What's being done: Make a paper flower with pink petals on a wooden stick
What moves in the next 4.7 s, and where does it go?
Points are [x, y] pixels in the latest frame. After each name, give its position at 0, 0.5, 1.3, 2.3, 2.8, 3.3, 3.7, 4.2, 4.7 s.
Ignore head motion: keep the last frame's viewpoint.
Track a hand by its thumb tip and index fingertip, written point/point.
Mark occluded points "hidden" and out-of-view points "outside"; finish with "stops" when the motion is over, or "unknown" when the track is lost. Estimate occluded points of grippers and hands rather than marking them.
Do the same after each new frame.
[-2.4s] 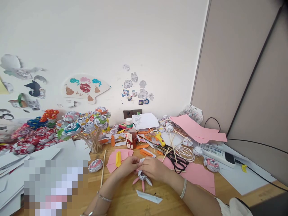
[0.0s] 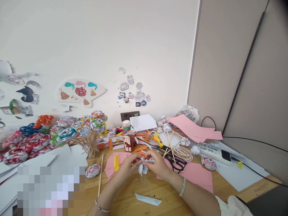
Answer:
pink and white paper flower: [143, 166] [143, 168] [144, 171] [144, 173] [141, 175] [140, 173] [141, 173] [140, 174] [140, 171]
left hand: [143, 161]/[144, 162] [142, 162]/[143, 163] [142, 164]/[142, 169] [144, 162]/[142, 166] [145, 165]/[140, 168] [145, 161]/[142, 167] [145, 162]/[142, 166] [144, 161]/[142, 166] [143, 158]/[141, 164]
right hand: [144, 162]/[145, 159] [143, 163]/[144, 161] [144, 165]/[146, 165] [143, 170]/[144, 169] [140, 172]/[139, 173] [140, 168]/[139, 167] [141, 169]/[137, 168] [142, 170]/[138, 172] [142, 167]/[136, 166]

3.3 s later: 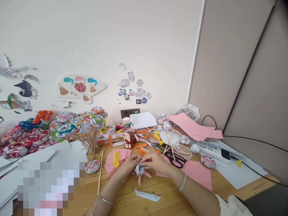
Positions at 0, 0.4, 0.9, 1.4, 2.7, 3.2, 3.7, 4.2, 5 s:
pink and white paper flower: [140, 170] [140, 170] [140, 170] [139, 167] [140, 166] [141, 165] [141, 163] [144, 158] [144, 162]
left hand: [144, 158]/[141, 164] [145, 159]/[142, 163] [144, 158]/[141, 163] [143, 155]/[140, 161] [141, 156]/[140, 160] [142, 156]/[139, 159] [141, 152]/[138, 157] [141, 154]/[141, 154] [145, 156]/[143, 155]
right hand: [139, 165]/[138, 164] [140, 166]/[137, 165] [142, 166]/[137, 169] [142, 164]/[136, 163] [138, 167]/[136, 161] [139, 166]/[136, 159] [139, 165]/[138, 161] [147, 151]/[147, 147] [145, 155]/[143, 153]

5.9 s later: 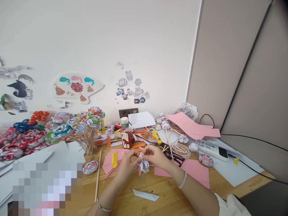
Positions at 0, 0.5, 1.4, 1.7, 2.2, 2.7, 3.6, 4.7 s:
pink and white paper flower: [143, 164] [143, 166] [141, 169] [141, 169] [141, 170] [141, 167] [140, 166] [140, 164]
right hand: [142, 158]/[143, 155] [143, 159]/[143, 158] [141, 162]/[140, 162] [140, 162]/[139, 166] [140, 163]/[138, 167] [137, 179]/[136, 165] [137, 170]/[139, 168] [137, 170]/[134, 165]

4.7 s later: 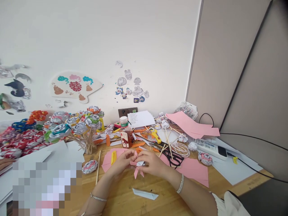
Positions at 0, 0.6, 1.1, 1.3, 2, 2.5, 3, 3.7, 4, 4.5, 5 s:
pink and white paper flower: [139, 163] [141, 157] [140, 162] [141, 162] [139, 161] [142, 154] [140, 158] [138, 160] [141, 155] [139, 160] [139, 161]
left hand: [139, 157]/[136, 157] [140, 150]/[137, 156] [139, 151]/[137, 157] [139, 151]/[137, 157] [137, 150]/[136, 155] [137, 149]/[136, 151] unknown
right hand: [137, 169]/[133, 164] [138, 161]/[136, 155] [138, 164]/[136, 162] [137, 165]/[137, 162] [138, 163]/[135, 162] [141, 158]/[139, 148] [138, 164]/[136, 156] [137, 165]/[134, 159] [138, 161]/[138, 148] [138, 164]/[133, 157] [138, 166]/[134, 159]

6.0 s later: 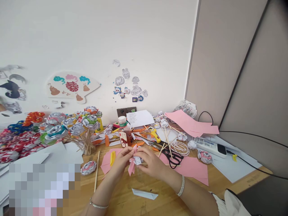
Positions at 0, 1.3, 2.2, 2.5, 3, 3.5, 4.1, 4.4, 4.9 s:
left hand: [136, 150]/[136, 154] [135, 149]/[135, 149] [131, 146]/[135, 144] [135, 152]/[139, 150] [135, 150]/[136, 148] [134, 151]/[134, 152] [133, 155]/[130, 146] [132, 154]/[126, 156] [140, 161]/[141, 150]
right hand: [138, 166]/[132, 156] [138, 164]/[130, 156] [142, 165]/[132, 155] [140, 167]/[132, 158] [135, 167]/[130, 154] [140, 158]/[134, 150] [142, 156]/[138, 145] [142, 151]/[139, 143] [141, 151]/[143, 154]

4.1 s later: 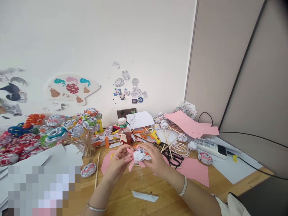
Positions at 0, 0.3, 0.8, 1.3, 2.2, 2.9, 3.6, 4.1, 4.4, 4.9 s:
pink and white paper flower: [138, 156] [138, 157] [138, 157] [138, 158] [138, 157] [140, 156] [140, 161] [142, 165] [143, 171] [143, 171]
left hand: [134, 157]/[130, 147] [133, 156]/[126, 158] [140, 163]/[142, 152] [140, 160]/[138, 158] [141, 160]/[141, 152] [134, 151]/[133, 147] [140, 156]/[138, 155] [141, 157]/[138, 160] [143, 162]/[139, 166] [142, 165]/[139, 166]
right hand: [142, 158]/[138, 146] [143, 153]/[140, 145] [142, 153]/[143, 155] [142, 151]/[144, 155] [142, 150]/[144, 153] [143, 151]/[142, 146] [142, 155]/[141, 154] [140, 159]/[142, 157] [139, 166]/[143, 163] [140, 165]/[144, 163]

